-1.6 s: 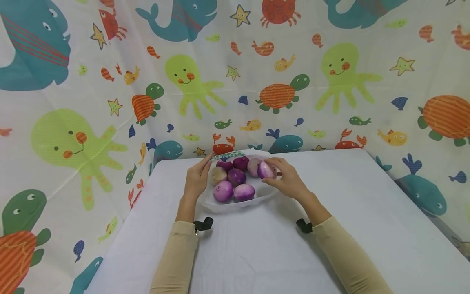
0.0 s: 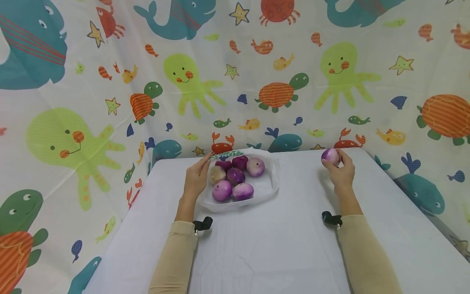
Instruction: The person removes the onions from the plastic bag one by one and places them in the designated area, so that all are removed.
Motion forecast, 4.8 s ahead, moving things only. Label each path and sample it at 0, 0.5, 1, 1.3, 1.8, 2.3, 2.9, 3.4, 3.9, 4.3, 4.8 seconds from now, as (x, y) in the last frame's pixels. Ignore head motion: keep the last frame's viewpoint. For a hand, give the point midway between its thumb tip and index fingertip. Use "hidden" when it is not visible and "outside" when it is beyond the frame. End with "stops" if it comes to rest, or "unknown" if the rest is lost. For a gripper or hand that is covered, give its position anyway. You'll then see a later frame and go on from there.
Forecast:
round purple and white onion: (331, 158) (348, 164) (354, 167) (355, 167) stops
right hand: (329, 154) (347, 158) (353, 161) (355, 162) (356, 163) (355, 163) (342, 147) (307, 143) (289, 147) (273, 153) (252, 165)

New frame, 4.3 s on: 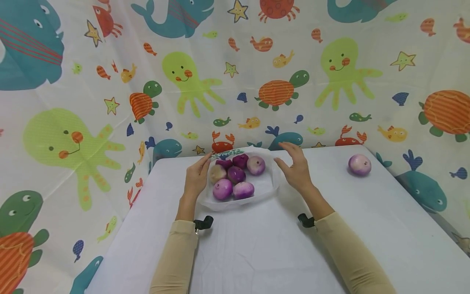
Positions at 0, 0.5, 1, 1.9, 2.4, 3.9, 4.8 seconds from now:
oblong purple and white onion: (244, 190) (244, 190) (244, 190) (243, 190) (247, 181) (274, 156) (304, 149)
right hand: (273, 151) (253, 164) (235, 182) (235, 192) (238, 183) (268, 158) (299, 149)

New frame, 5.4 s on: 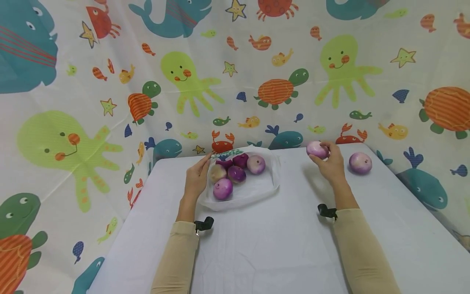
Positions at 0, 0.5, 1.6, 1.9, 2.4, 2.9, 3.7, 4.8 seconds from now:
oblong purple and white onion: (318, 150) (329, 153) (335, 159) (336, 161) (337, 162) (337, 163) (338, 165) (336, 167)
right hand: (314, 149) (325, 151) (332, 158) (332, 160) (332, 161) (333, 160) (334, 159) (314, 147)

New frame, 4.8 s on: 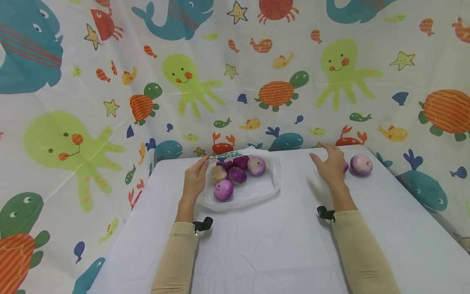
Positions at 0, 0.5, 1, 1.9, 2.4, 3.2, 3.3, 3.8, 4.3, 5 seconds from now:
right hand: (314, 148) (284, 153) (273, 156) (246, 167) (236, 171) (230, 174) (230, 175) (230, 177) (229, 178) (235, 175)

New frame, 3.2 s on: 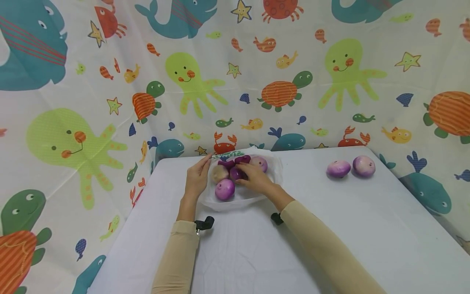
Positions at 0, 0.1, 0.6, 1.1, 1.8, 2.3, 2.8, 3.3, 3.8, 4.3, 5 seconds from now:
dark purple onion: (238, 175) (238, 175) (237, 175) (238, 177) (245, 175) (259, 166) (275, 158) (286, 155) (293, 155) (304, 158) (314, 164)
right hand: (231, 173) (232, 174) (231, 177) (231, 178) (237, 175) (251, 166) (267, 158) (278, 155) (286, 155) (297, 156) (308, 162)

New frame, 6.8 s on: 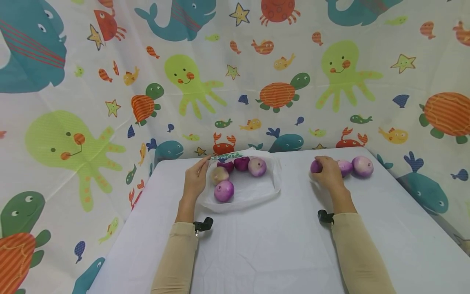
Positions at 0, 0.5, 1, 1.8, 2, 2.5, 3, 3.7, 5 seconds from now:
right hand: (311, 166) (302, 159) (289, 157) (262, 163) (257, 166) (248, 169) (247, 171) (248, 171) (246, 176)

